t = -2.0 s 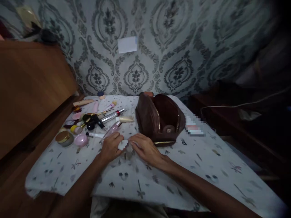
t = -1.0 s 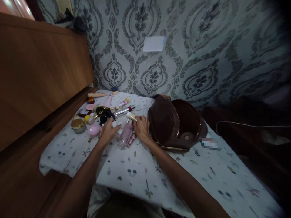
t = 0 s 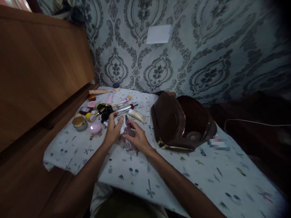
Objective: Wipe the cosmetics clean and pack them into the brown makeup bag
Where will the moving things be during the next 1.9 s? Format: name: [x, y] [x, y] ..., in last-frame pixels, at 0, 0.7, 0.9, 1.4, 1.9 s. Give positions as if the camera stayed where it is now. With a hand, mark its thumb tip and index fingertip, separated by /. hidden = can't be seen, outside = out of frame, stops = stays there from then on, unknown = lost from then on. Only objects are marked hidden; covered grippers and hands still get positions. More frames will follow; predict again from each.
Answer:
clear pink bottle with silver cap: [129, 133] [120, 135] [127, 131] [145, 118] [153, 121]
crumpled white wipe: [120, 124] [112, 126] [123, 129] [129, 131] [125, 128]
left hand: [122, 117]/[120, 114] [111, 112]/[118, 117] [123, 116]/[126, 116] [134, 125]/[134, 119] [131, 119]/[129, 123]
right hand: [122, 134]/[126, 118] [121, 136]/[122, 119] [125, 132]/[127, 118] [143, 117]/[145, 113] [143, 118]/[145, 113]

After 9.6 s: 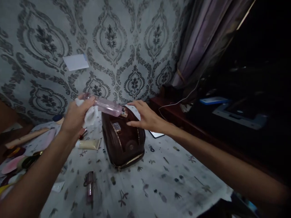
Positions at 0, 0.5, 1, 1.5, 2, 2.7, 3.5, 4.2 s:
clear pink bottle with silver cap: [105, 106] [129, 118] [127, 122] [126, 124] [126, 124] [125, 125] [123, 124] [124, 122]
crumpled white wipe: [89, 113] [125, 118] [121, 122] [119, 121] [118, 122] [118, 122] [118, 119] [108, 111]
left hand: [98, 98]/[94, 101] [131, 113]/[128, 109] [126, 118]/[128, 113] [126, 119]/[127, 113] [123, 122]/[125, 114] [121, 121]/[125, 115] [119, 119]/[120, 115] [110, 107]/[109, 103]
right hand: [128, 122]/[127, 107] [136, 121]/[130, 112] [136, 122]/[130, 113] [136, 122]/[130, 113] [134, 122]/[129, 113] [126, 119]/[123, 108] [122, 119]/[119, 109] [121, 117]/[119, 113]

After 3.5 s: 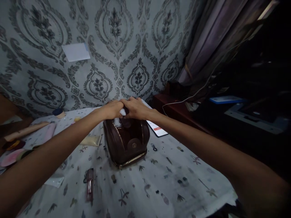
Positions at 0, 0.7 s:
crumpled white wipe: [120, 116] [110, 107]
left hand: [121, 116]/[123, 111] [112, 102]/[111, 99]

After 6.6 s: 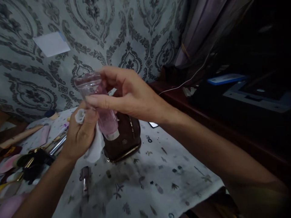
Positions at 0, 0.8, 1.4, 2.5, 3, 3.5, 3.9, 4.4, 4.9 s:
clear pink bottle with silver cap: [99, 106] [113, 112] [117, 116] [115, 115] [106, 117] [105, 116] [103, 118] [104, 119] [108, 119]
crumpled white wipe: hidden [74, 161] [78, 172] [80, 177] [79, 175] [79, 172] stops
right hand: [86, 98]/[90, 91] [111, 113]/[108, 103] [118, 116]/[115, 112] [113, 114]/[115, 109] [103, 114]/[104, 114] [102, 116]/[102, 113] [101, 120]/[101, 117] [108, 122]/[104, 119] [112, 122]/[109, 118]

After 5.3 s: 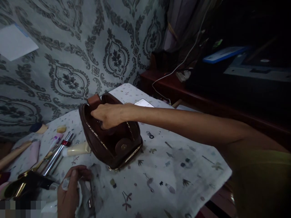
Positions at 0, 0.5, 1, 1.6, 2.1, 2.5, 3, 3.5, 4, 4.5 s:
clear pink bottle with silver cap: [100, 124] [104, 128] [111, 135] [109, 137] [106, 134] [104, 129] [106, 128] stops
right hand: [105, 126]/[100, 124] [108, 134]/[103, 130] [113, 143]/[106, 140] [113, 146]/[107, 141] [111, 140]/[103, 134] [107, 134]/[105, 130] [110, 137]/[101, 130] [112, 131]/[106, 130] [112, 130]/[107, 128] [110, 132]/[105, 129]

